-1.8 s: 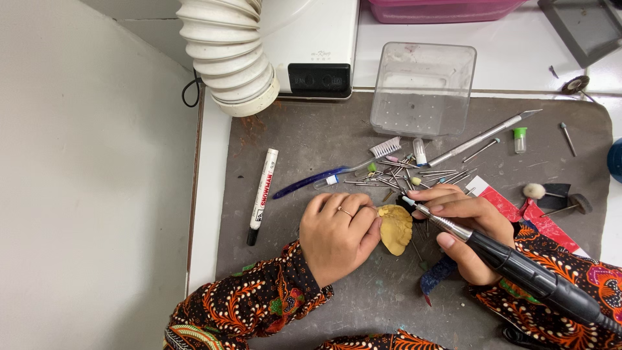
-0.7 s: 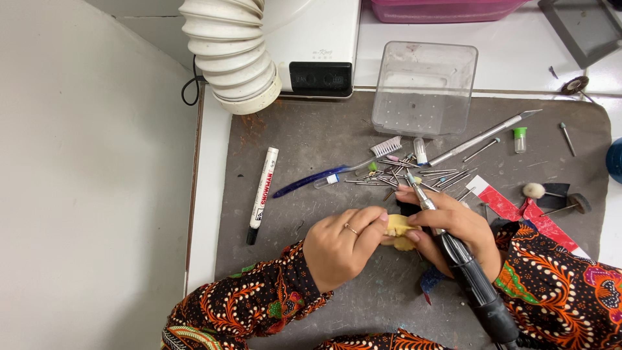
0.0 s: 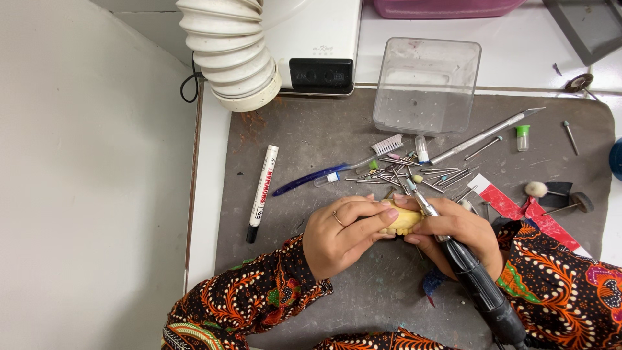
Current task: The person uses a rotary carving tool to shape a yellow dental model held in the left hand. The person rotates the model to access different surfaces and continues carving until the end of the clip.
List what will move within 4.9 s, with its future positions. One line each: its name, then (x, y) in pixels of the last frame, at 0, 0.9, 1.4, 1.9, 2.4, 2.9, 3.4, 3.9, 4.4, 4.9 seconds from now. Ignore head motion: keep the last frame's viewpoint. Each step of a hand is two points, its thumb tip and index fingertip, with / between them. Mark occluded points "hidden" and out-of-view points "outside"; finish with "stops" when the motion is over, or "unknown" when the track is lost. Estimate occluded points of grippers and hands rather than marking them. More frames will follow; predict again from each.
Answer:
yellow dental model: (401, 220) (399, 231) (399, 237) (398, 235) (399, 238) (397, 239) (396, 240) (396, 241) (397, 243) (398, 234)
left hand: (387, 234)/(393, 212) (386, 233)/(399, 225) (391, 235)/(397, 225) (387, 230)/(394, 214) (393, 233)/(398, 221) (390, 234)/(397, 220) (388, 225)/(394, 213) (385, 224)/(394, 214) (387, 229)/(394, 214) (385, 224)/(383, 202)
right hand: (406, 239)/(416, 227) (409, 233)/(416, 223) (409, 231)/(414, 223) (408, 229)/(415, 220) (408, 231)/(413, 221) (407, 230)/(410, 221) (402, 229)/(405, 219) (401, 227)/(406, 219) (401, 229)/(404, 219) (411, 220)/(412, 211)

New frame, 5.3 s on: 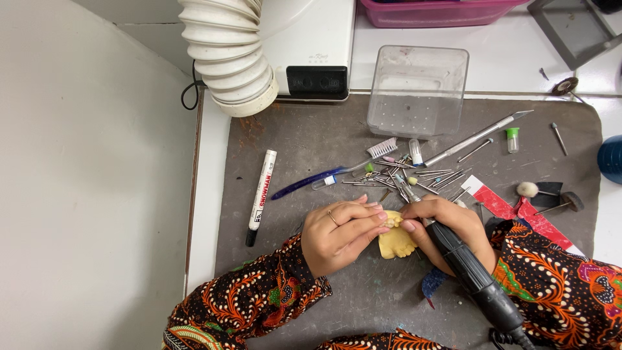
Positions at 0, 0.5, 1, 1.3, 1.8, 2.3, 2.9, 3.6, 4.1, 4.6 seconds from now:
black and silver rotary carving tool: (465, 262) (466, 261) (449, 269) (450, 269) (450, 268) (460, 265) (458, 271) (459, 280) stops
small ivory dental bridge: (391, 222) (388, 221) hidden hidden hidden hidden (388, 229) (385, 239) (385, 245) (386, 245)
left hand: (384, 230)/(383, 217) (386, 229)/(384, 215) (384, 227)/(385, 215) (380, 226)/(386, 213) (378, 228)/(386, 213) (389, 232)/(391, 215) (389, 240)/(390, 208) (387, 243)/(392, 217) (388, 243)/(395, 225) (389, 248)/(394, 226)
right hand: (406, 225)/(408, 214) (407, 223)/(409, 213) (398, 227)/(396, 222) (400, 228)/(398, 222) (399, 227)/(397, 220) (401, 225)/(403, 219) (406, 233)/(408, 223) (399, 250)/(416, 238) (402, 256)/(416, 246) (404, 256)/(416, 246)

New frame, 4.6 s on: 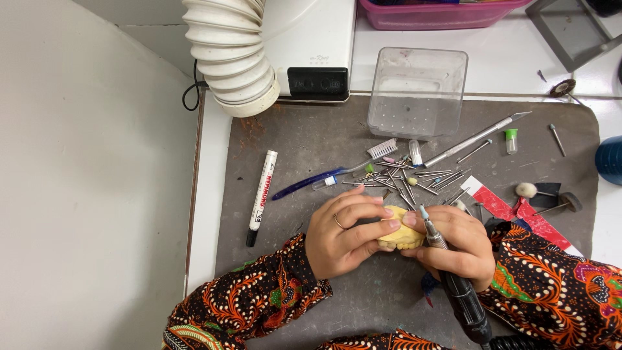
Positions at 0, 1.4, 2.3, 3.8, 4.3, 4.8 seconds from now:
black and silver rotary carving tool: (457, 284) (455, 280) (454, 280) (458, 275) (465, 265) (480, 249)
yellow dental model: (400, 228) (399, 232) (399, 232) (397, 249) (401, 244) (404, 242)
small ivory dental bridge: (387, 245) (385, 243) (386, 244) (384, 240) (392, 221) (392, 217)
left hand: (389, 248)/(395, 225) (392, 255)/(394, 223) (390, 252)/(393, 228) (399, 261)/(398, 216) (392, 253)/(393, 206) (392, 263)/(389, 210)
right hand: (404, 256)/(417, 246) (404, 257)/(412, 244) (408, 259)/(412, 246) (409, 243)/(416, 233) (414, 223)/(419, 215) (418, 216)/(416, 210)

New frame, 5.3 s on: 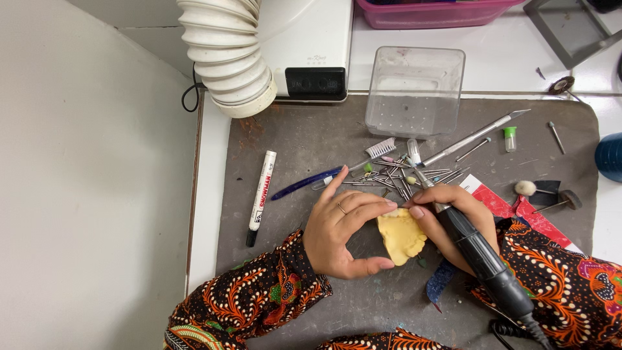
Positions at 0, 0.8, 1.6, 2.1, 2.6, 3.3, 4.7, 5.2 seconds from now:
black and silver rotary carving tool: (474, 247) (462, 257) (464, 268) (453, 263) (442, 264) (454, 263) (483, 271) (482, 272)
yellow dental model: (401, 235) (399, 225) (400, 224) (397, 243) (393, 247) (388, 231) (389, 237) (389, 237)
small ivory dental bridge: (391, 213) hidden hidden hidden (388, 232) (367, 208) (383, 217) (385, 220)
left hand: (388, 264)/(386, 210) (383, 226)/(385, 215) (387, 236)/(391, 227) (388, 231)/(392, 217) (391, 239)/(385, 227) (361, 210)/(375, 201) (377, 224)/(391, 206) (379, 226)/(395, 209)
right hand: (416, 211)/(420, 199) (411, 221)/(421, 210) (411, 240)/(428, 229) (414, 230)/(414, 220) (402, 234)/(396, 219) (406, 225)/(408, 217) (426, 253)/(421, 231) (423, 254)/(419, 233)

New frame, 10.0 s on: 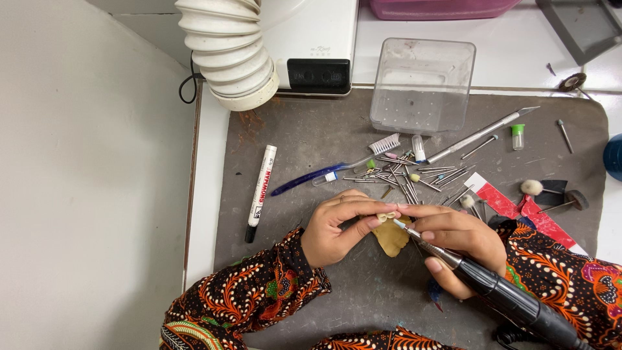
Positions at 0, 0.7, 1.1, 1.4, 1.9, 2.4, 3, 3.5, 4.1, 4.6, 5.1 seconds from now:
small ivory dental bridge: (387, 216) (388, 217) (388, 217) (388, 217) (385, 214) (379, 204) (384, 212) stops
left hand: (379, 222)/(391, 208) (382, 227)/(391, 211) (383, 226)/(390, 210) (382, 226)/(390, 208) (378, 223)/(387, 205) (373, 213)/(383, 193) (376, 218)/(381, 206) stops
right hand: (430, 257)/(430, 237) (417, 257)/(417, 235) (416, 256)/(415, 236) (416, 256)/(415, 236) (425, 259)/(425, 239) (426, 256)/(427, 236) (425, 252)/(424, 232) (420, 250)/(419, 232) stops

